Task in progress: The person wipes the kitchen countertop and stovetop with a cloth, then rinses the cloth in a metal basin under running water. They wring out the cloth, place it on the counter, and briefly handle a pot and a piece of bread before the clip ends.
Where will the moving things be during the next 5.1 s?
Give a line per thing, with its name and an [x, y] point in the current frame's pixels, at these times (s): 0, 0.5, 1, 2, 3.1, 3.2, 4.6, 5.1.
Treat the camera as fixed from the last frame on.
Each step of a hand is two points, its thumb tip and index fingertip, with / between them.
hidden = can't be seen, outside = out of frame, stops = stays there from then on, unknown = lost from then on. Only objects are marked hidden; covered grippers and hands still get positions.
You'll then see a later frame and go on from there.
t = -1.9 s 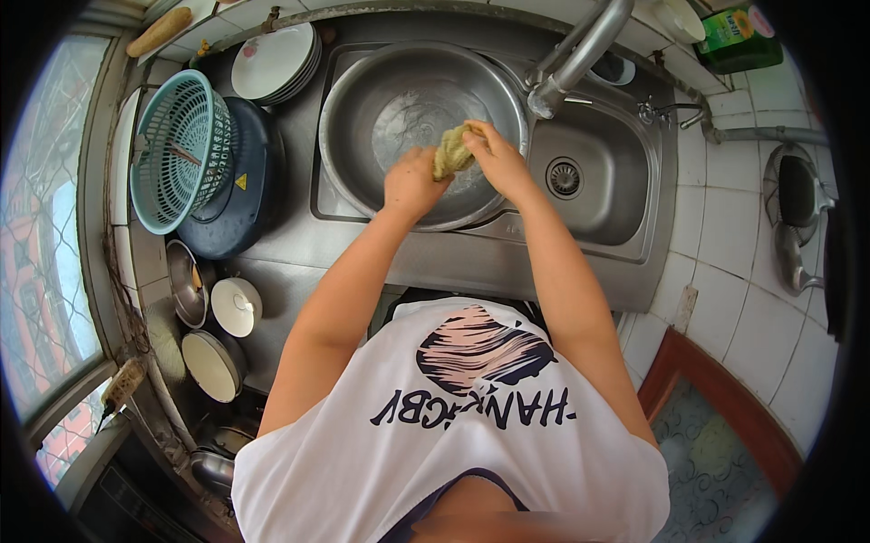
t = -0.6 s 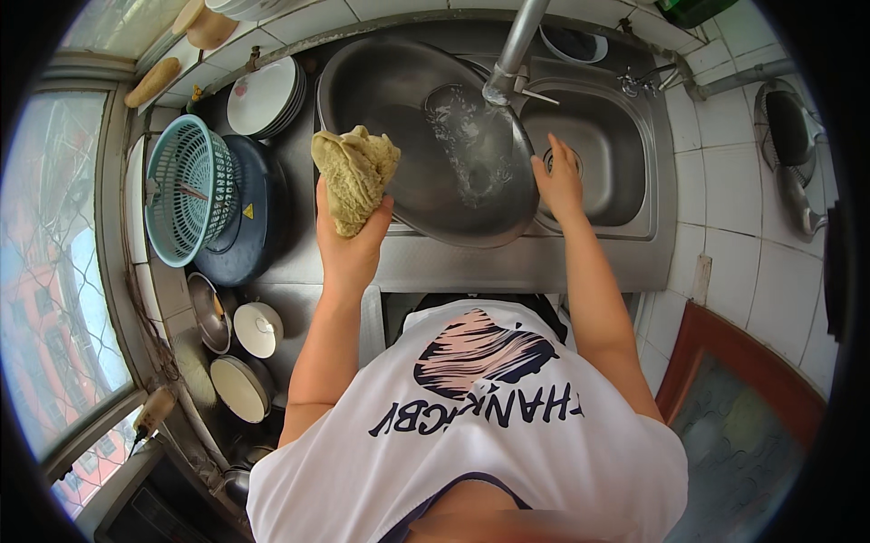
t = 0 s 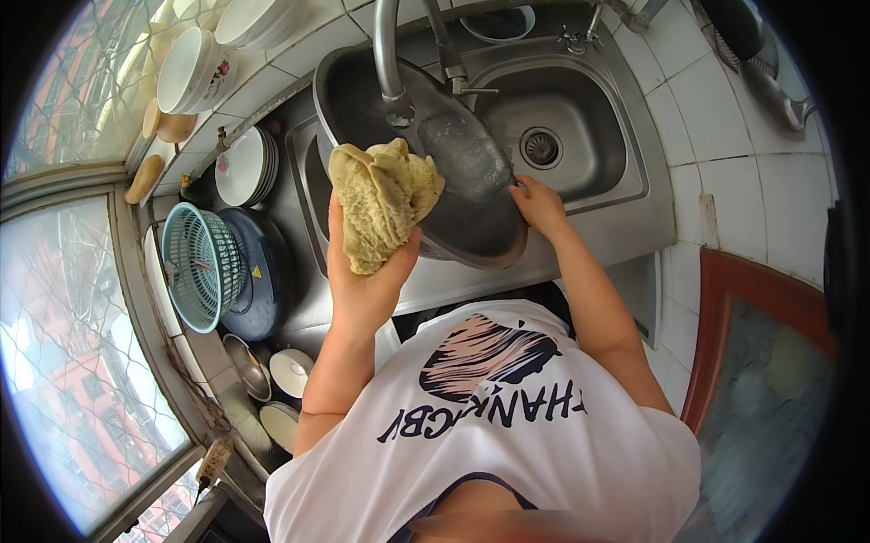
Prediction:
yellow-green cloth: [381, 200] [389, 193] [356, 196] [376, 202] [433, 191] [431, 190] [398, 189] [414, 192]
large metal basin: [424, 153] [431, 155] [427, 166] [391, 173] stops
left hand: [414, 235]/[362, 172] [424, 234]/[374, 166] [391, 237]/[357, 184] [384, 220]/[373, 211] [431, 184]/[439, 180] [433, 183]/[440, 178] [367, 155]/[368, 134] [464, 224]/[453, 212]
right hand: [512, 188]/[518, 178] [513, 197]/[520, 187] [514, 217]/[523, 200] [468, 217]/[481, 195] [451, 188]/[441, 172] [451, 190]/[439, 171] [432, 209]/[435, 205] [455, 210]/[450, 206]

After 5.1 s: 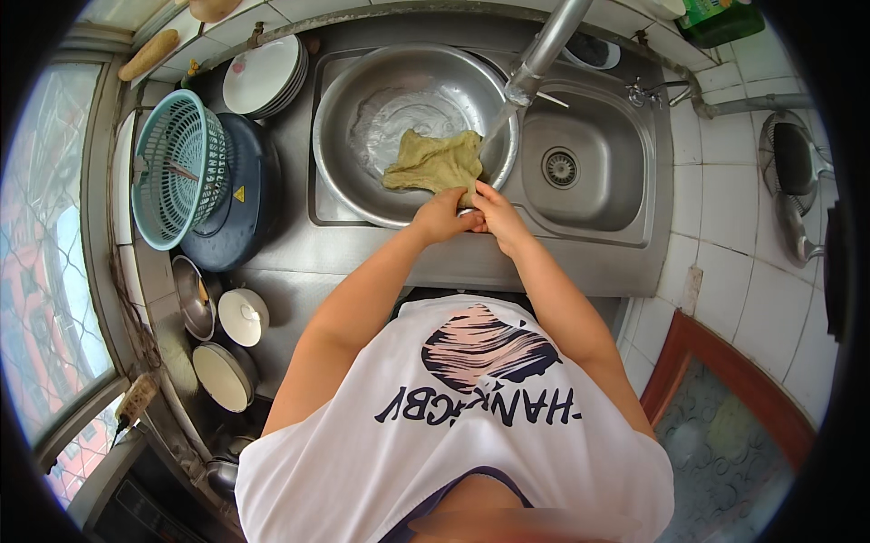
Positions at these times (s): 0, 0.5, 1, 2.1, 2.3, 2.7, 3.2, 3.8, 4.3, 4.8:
yellow-green cloth: [435, 163] [438, 170] [446, 152] [446, 151] [447, 147] [445, 151] [439, 144] [435, 150] [440, 161] [429, 138]
left hand: [476, 212]/[465, 196] [457, 192]/[459, 185] [395, 153]/[409, 138] [414, 136]/[412, 114] [409, 181]/[406, 168] [430, 205]/[430, 185] [396, 122]/[400, 117] [431, 200]/[429, 197] [453, 194]/[451, 183] [380, 129]/[381, 125]
right hand: [472, 196]/[465, 190] [471, 197]/[466, 184] [504, 158]/[508, 156] [469, 199]/[473, 187] [444, 197]/[446, 180] [445, 203]/[449, 196] [493, 165]/[491, 162] [463, 202]/[458, 185] [456, 192]/[460, 189] [480, 160]/[472, 147]

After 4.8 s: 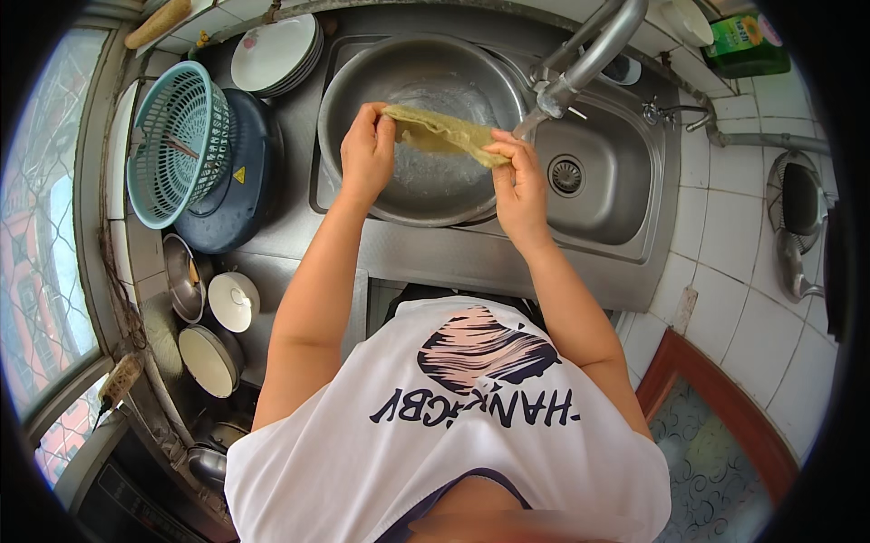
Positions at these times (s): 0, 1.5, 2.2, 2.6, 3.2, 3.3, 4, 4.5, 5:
yellow-green cloth: [443, 134] [436, 155] [454, 134] [430, 127] [442, 143] [444, 136] [444, 134] [445, 129] [440, 109]
left hand: [392, 120]/[393, 116] [444, 190]/[432, 188] [423, 115]/[422, 114] [412, 168]/[414, 156] [417, 151]/[412, 147] [408, 123]/[407, 117] [443, 190]/[439, 180] [407, 117]/[405, 114] [421, 132]/[418, 127]
right hand: [493, 162]/[487, 148] [591, 103]/[572, 104] [506, 117]/[496, 104] [476, 156]/[460, 147] [478, 148]/[476, 144] [480, 118]/[477, 113] [474, 176]/[467, 167] [484, 112]/[482, 111] [478, 121]/[474, 117]

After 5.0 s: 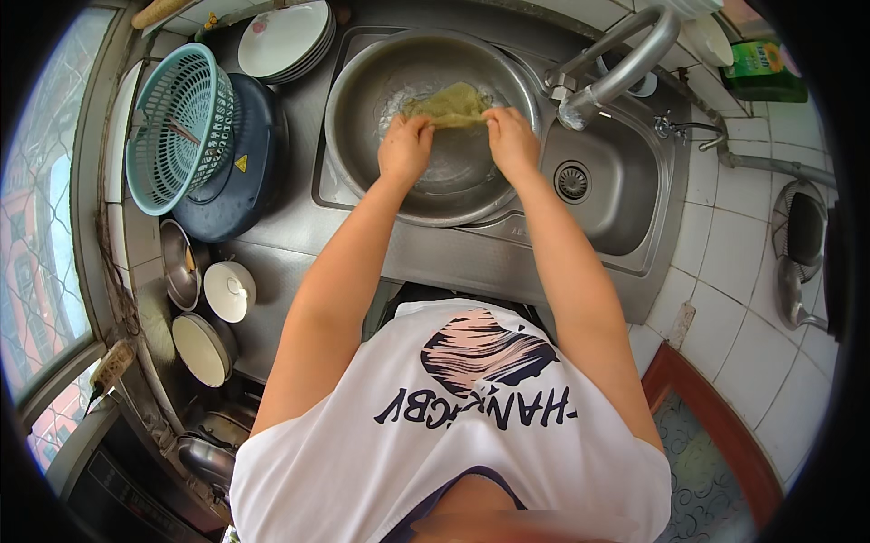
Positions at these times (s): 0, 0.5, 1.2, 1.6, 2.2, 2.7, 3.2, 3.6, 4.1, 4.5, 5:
yellow-green cloth: [453, 107] [446, 141] [481, 100] [469, 129] [463, 142] [471, 176] [471, 181] [465, 164] [452, 151] [450, 141] [445, 148]
left hand: [431, 130]/[429, 124] [440, 179]/[437, 174] [486, 93]/[491, 84] [433, 127]/[442, 136] [456, 131]/[466, 123] [459, 141]/[474, 149] [441, 157]/[440, 161] [419, 178]/[419, 161] [407, 109]/[409, 99] [439, 179]/[437, 165] [425, 188]/[414, 176]
right hand: [491, 122]/[486, 118] [469, 176]/[467, 171] [483, 102]/[478, 85] [489, 114]/[473, 109] [469, 160]/[476, 130] [478, 162]/[474, 148] [513, 160]/[502, 160] [518, 147]/[512, 151] [517, 147]/[512, 152] [478, 164]/[480, 140] [476, 178]/[477, 165]

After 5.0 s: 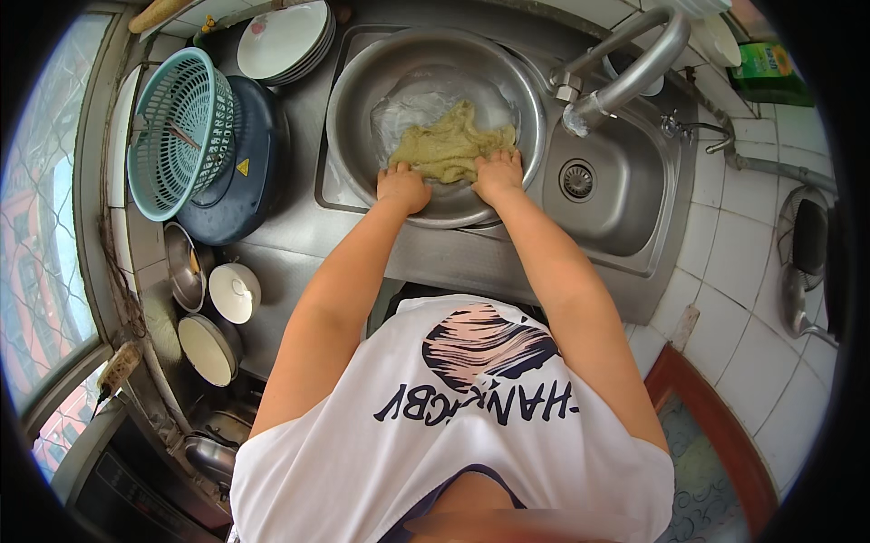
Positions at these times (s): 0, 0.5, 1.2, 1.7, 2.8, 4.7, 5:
yellow-green cloth: [450, 147] [439, 156] [451, 144] [451, 178] [446, 169] [442, 163] [444, 176]
left hand: [429, 187]/[418, 175] [425, 132]/[445, 145] [433, 124]/[458, 127] [431, 135]/[457, 149] [411, 153]/[408, 153] [431, 134]/[457, 141] [432, 145]/[453, 154]
right hand: [481, 178]/[482, 164] [453, 164]/[448, 149] [457, 168]/[462, 137] [469, 156]/[462, 153] [479, 167]/[476, 161] [453, 159]/[454, 140] [458, 167]/[458, 159]

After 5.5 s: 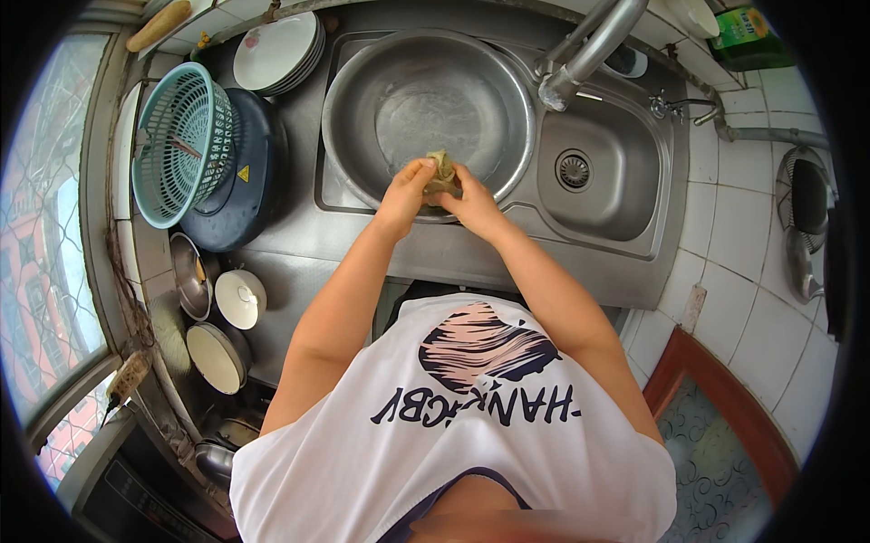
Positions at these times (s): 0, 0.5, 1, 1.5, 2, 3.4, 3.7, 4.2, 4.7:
yellow-green cloth: [439, 174] [509, 156] [565, 142] [568, 101] [566, 94] [543, 105] [547, 105] [543, 123] [463, 153]
large metal basin: [430, 126] [429, 126] [427, 127] [456, 124] [522, 140] [485, 158] [457, 150] [422, 132] [427, 125]
left hand: [430, 162]/[443, 162] [349, 157]/[324, 150] [343, 173]/[326, 154] [410, 191]/[365, 138] [508, 224]/[480, 129] [469, 190]/[437, 106] [388, 154]/[379, 91] [330, 101]/[309, 82] [432, 162]/[422, 144]
right hand: [437, 196]/[442, 161] [520, 160]/[527, 138] [570, 141]/[582, 129] [576, 114]/[586, 95] [581, 120]/[588, 98] [564, 129]/[567, 107] [566, 125]/[567, 106] [550, 134]/[558, 116] [507, 156]/[513, 141]

